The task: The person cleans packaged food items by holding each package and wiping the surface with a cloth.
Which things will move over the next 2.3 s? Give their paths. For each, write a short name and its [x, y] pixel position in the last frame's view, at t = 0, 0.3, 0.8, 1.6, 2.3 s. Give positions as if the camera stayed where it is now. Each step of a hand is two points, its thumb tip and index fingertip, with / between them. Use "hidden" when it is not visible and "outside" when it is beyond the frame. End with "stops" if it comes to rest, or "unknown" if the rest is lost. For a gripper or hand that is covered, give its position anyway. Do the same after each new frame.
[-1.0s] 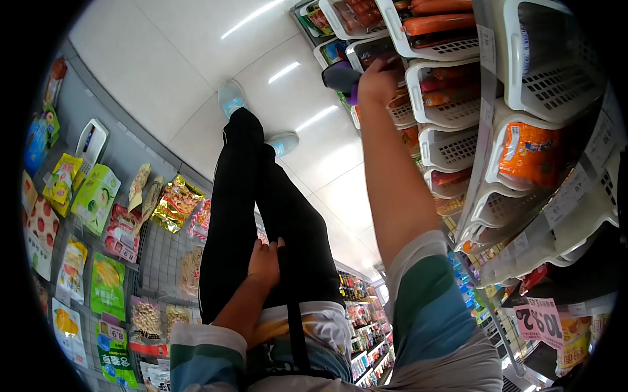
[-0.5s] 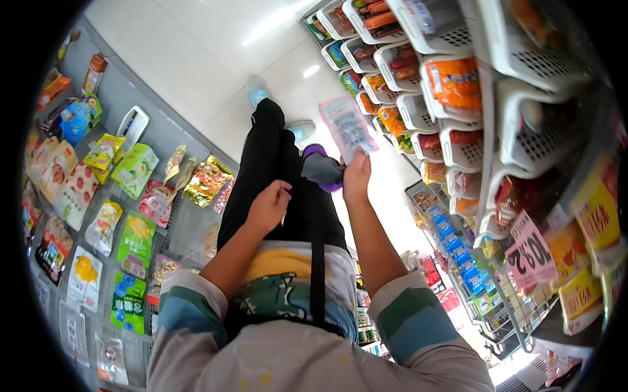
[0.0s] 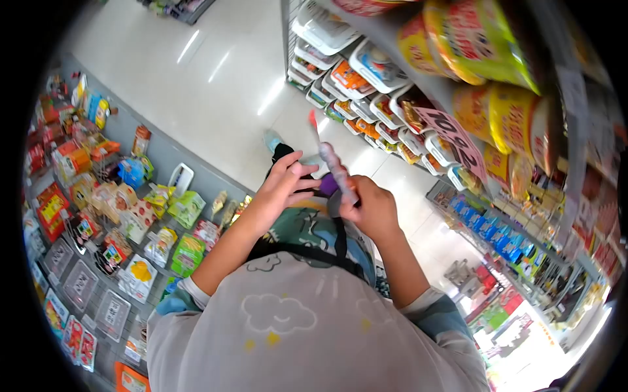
red sausage package: [332, 163] [365, 184] [432, 206] [404, 223] [424, 231]
purple and gray cloth: [332, 192] [434, 217] [435, 250] [430, 256] hidden
left hand: [299, 169]/[311, 162] [364, 198]/[363, 167] [430, 233]/[430, 200] [418, 224]/[417, 209] [431, 235]/[430, 218]
right hand: [342, 198]/[350, 179] [365, 258]/[394, 228] [397, 268]/[392, 245] [390, 292]/[382, 265] [416, 262]/[402, 246]

